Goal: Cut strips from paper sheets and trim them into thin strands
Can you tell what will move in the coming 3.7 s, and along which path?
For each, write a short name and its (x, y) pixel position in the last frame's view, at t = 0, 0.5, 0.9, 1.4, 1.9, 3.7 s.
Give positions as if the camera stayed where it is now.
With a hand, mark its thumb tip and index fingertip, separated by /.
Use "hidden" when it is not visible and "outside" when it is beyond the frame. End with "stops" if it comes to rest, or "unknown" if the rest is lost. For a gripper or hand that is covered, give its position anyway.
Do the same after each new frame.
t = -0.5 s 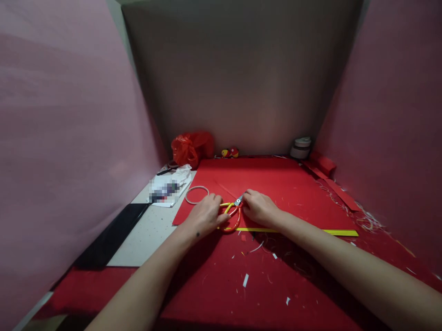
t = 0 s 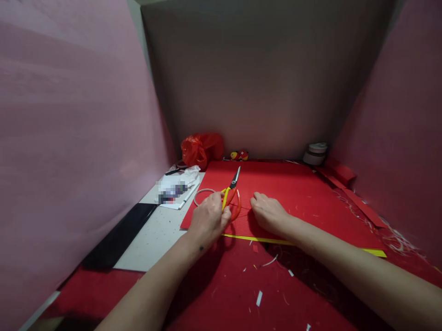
scissors with red and yellow handles: (232, 191) (249, 199) (259, 205) (264, 207) (261, 194) (208, 163)
bunch of thin red paper strips: (249, 209) (230, 199) (240, 203) (255, 196) (229, 168) hidden
left hand: (226, 208)/(224, 200) (239, 218)/(239, 202) (244, 225)/(246, 208) (247, 228)/(248, 207) (242, 219)/(241, 197) (193, 194)/(189, 174)
right hand: (258, 207)/(254, 209) (251, 213)/(249, 213) (253, 213)/(254, 216) (262, 212)/(265, 211) (223, 178)/(226, 176) unknown

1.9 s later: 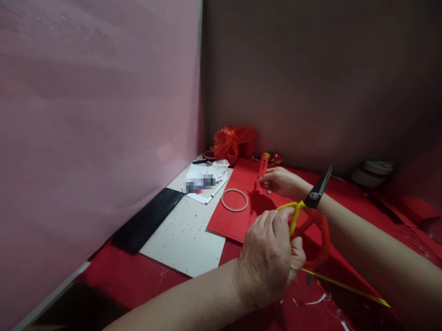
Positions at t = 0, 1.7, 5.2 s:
scissors with red and yellow handles: (309, 210) (254, 161) (184, 200)
gray ring: (235, 200) hidden (190, 231)
left hand: (295, 240)/(295, 212) (244, 197)/(240, 171) (188, 213)/(180, 198)

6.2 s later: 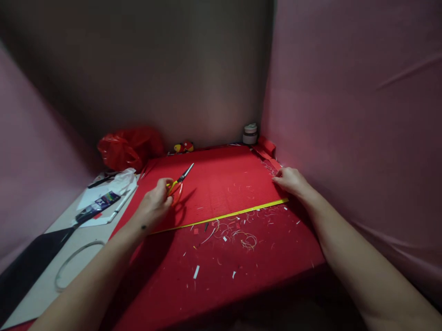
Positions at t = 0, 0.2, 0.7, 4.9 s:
scissors with red and yellow handles: (178, 182) (180, 189) (171, 185) outside
red corrugated paper sheet: (207, 186) (208, 184) (206, 181) (211, 206)
left hand: (174, 196)/(173, 185) (182, 197)/(178, 191) (175, 196)/(170, 186) (7, 236)/outside
right hand: (275, 181)/(276, 183) (273, 179)/(276, 183) (270, 175)/(271, 174) unknown

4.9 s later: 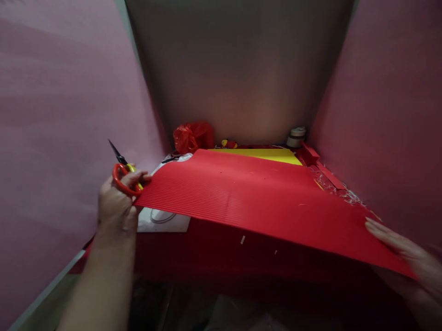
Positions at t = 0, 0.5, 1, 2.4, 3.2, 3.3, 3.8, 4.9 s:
scissors with red and yellow handles: (125, 171) (191, 234) outside outside outside outside outside outside
red corrugated paper sheet: (249, 195) (248, 202) (242, 203) (255, 209) stops

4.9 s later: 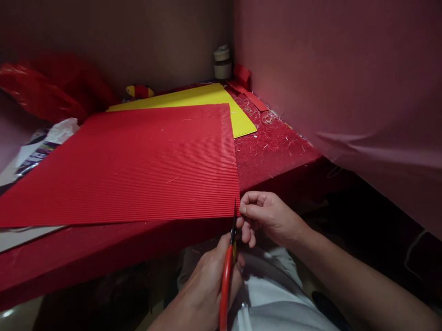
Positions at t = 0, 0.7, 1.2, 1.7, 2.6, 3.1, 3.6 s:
scissors with red and yellow handles: (231, 254) (230, 252) (228, 253) (225, 254) (218, 257) (220, 259) (222, 259)
red corrugated paper sheet: (148, 161) (148, 159) (147, 159) (139, 163) (141, 165) (143, 166) (146, 170)
left hand: (233, 232)/(246, 251) (242, 258)/(247, 248) (243, 257)/(244, 247) unknown
right hand: (237, 208)/(243, 213) (236, 209)/(241, 214) (234, 211)/(240, 216) (226, 209)/(234, 215) (222, 219)/(231, 222) (225, 208)/(230, 218) (227, 222)/(231, 231)

